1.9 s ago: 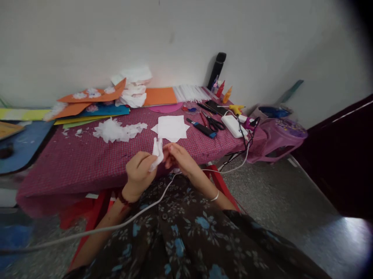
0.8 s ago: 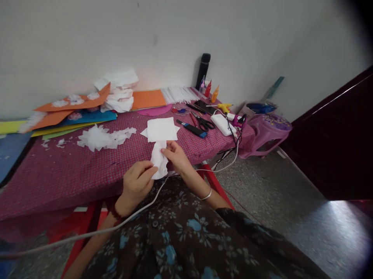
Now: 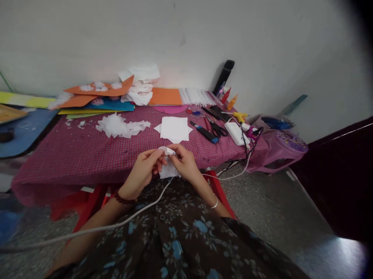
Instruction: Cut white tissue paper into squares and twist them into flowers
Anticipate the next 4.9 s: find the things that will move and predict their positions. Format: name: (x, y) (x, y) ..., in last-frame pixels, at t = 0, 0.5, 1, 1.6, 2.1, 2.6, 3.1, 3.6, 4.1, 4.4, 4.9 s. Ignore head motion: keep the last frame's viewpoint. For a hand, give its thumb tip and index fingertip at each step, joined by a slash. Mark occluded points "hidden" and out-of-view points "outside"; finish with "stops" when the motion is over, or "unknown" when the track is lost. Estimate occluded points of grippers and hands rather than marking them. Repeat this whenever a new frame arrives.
white tissue paper sheet: (168, 164) (182, 147) (180, 150) (175, 151) (173, 150) (171, 149) (177, 143) (173, 140) (175, 139) (174, 140) (161, 146)
left hand: (165, 151)/(166, 158) (182, 142)/(180, 145) (181, 146)/(178, 147) (170, 139)/(167, 141) (163, 139)/(159, 139) (165, 139)/(162, 139) (175, 154)/(171, 152) (170, 151)/(165, 151) (175, 163)/(171, 159) (168, 156)/(166, 154) (159, 150)/(162, 139)
right hand: (171, 156)/(165, 149) (175, 156)/(178, 137) (188, 143)/(187, 145) (184, 143)/(184, 144) (186, 141)/(186, 146) (177, 146)/(177, 144) (180, 145)/(180, 140) (175, 156)/(175, 143) (179, 150)/(180, 143) (176, 151)/(178, 142) (177, 149)/(172, 146)

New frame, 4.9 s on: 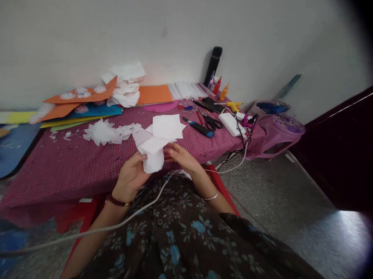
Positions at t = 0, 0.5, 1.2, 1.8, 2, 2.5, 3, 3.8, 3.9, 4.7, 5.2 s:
white tissue paper sheet: (152, 149) (159, 158) (154, 159) (144, 160) (147, 157) (156, 151) (153, 158) (152, 157) (150, 155) (150, 158) (150, 152)
left hand: (150, 154)/(152, 142) (153, 154)/(151, 151) (144, 146)/(148, 148) (143, 155)/(144, 155) (141, 158)/(144, 159) (150, 155)/(150, 161) (152, 157)/(154, 152) (148, 156)/(147, 154) (146, 153)/(145, 149) (159, 164)/(156, 149) (154, 158)/(153, 146)
right hand: (168, 150)/(165, 147) (162, 149)/(168, 147) (154, 154)/(160, 145) (140, 158)/(144, 149) (142, 156)/(146, 148) (152, 150)/(158, 145) (151, 152)/(156, 149) (151, 150)/(155, 141) (157, 146)/(158, 140) (158, 149)/(166, 145) (168, 148)/(157, 151)

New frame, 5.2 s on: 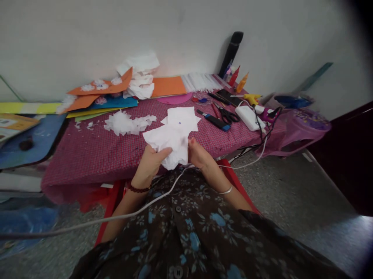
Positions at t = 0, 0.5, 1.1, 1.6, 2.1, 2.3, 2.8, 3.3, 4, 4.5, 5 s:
white tissue paper sheet: (169, 143) (169, 146) (170, 148) (173, 149) (170, 146) (170, 146) (166, 145) (160, 143) (169, 144) (168, 142) (165, 140)
left hand: (174, 149)/(171, 137) (172, 144)/(168, 138) (177, 147)/(172, 140) (177, 147)/(174, 144) (175, 146)/(172, 140) (175, 146)/(174, 142) (172, 144)/(168, 138) (164, 140)/(158, 134) (166, 144)/(163, 139) (163, 142)/(163, 140) (173, 149)/(167, 138)
right hand: (188, 138)/(175, 142) (174, 145)/(175, 142) (175, 144)/(176, 141) (174, 145)/(176, 140) (173, 144)/(176, 139) (172, 144)/(175, 139) (176, 143)/(173, 139) (178, 143)/(181, 146) (177, 144)/(177, 140) (177, 148)/(176, 145) (177, 149)/(175, 146)

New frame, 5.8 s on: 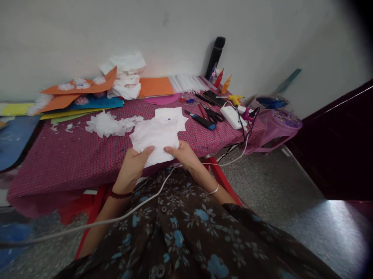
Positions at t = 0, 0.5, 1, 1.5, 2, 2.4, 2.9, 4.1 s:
white tissue paper sheet: (156, 139) (155, 143) (164, 152) (161, 146) (161, 144) (161, 145) (156, 139) (156, 142)
right hand: (163, 149)/(164, 146) (170, 141)/(175, 145) (163, 145)/(165, 144) (160, 154)/(160, 144) (162, 151)/(162, 145) (160, 152)/(160, 145) (164, 148)/(164, 145) (161, 149)/(161, 145)

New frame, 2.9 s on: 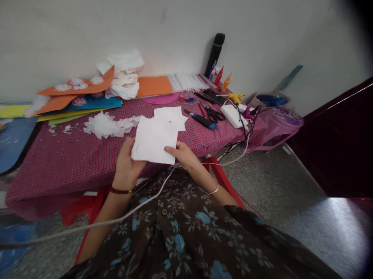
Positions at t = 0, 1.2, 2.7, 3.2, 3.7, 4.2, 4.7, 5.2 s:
white tissue paper sheet: (155, 140) (156, 143) (159, 145) (160, 149) (155, 149) (158, 149) (161, 150) (157, 149)
left hand: (137, 139)/(144, 137) (162, 152)/(159, 144) (162, 151)/(162, 153) (161, 149)/(158, 146) (158, 147)/(154, 142) (161, 150)/(159, 145) (161, 149)/(159, 145) (154, 145)/(155, 144)
right hand: (164, 149)/(163, 146) (161, 150)/(161, 146) (161, 148)/(162, 145) (162, 147)/(163, 148) (157, 155)/(156, 150) (161, 152)/(157, 150) (160, 152)/(158, 151) (162, 152)/(164, 155)

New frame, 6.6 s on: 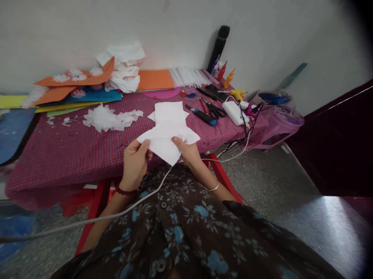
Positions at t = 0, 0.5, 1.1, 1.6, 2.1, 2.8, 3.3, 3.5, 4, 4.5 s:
white tissue paper sheet: (167, 142) (165, 142) (165, 148) (152, 145) (153, 140) (158, 145) (149, 142) (149, 142) (164, 137) (157, 146)
left hand: (151, 140)/(151, 141) (154, 141)/(152, 141) (156, 145)/(153, 146) (137, 135)/(139, 139) (135, 137)/(139, 132) (150, 143)/(146, 137) (141, 150)/(141, 151) (144, 149)/(145, 149) (136, 150)/(146, 136) (150, 133)/(152, 137)
right hand: (172, 137)/(174, 129) (163, 151)/(163, 137) (166, 159)/(162, 143) (173, 139)/(171, 148) (175, 135)/(171, 142) (171, 142)/(171, 141) (169, 142)/(169, 145) (169, 142)/(157, 155) (168, 133)/(167, 133) (164, 146)/(161, 143)

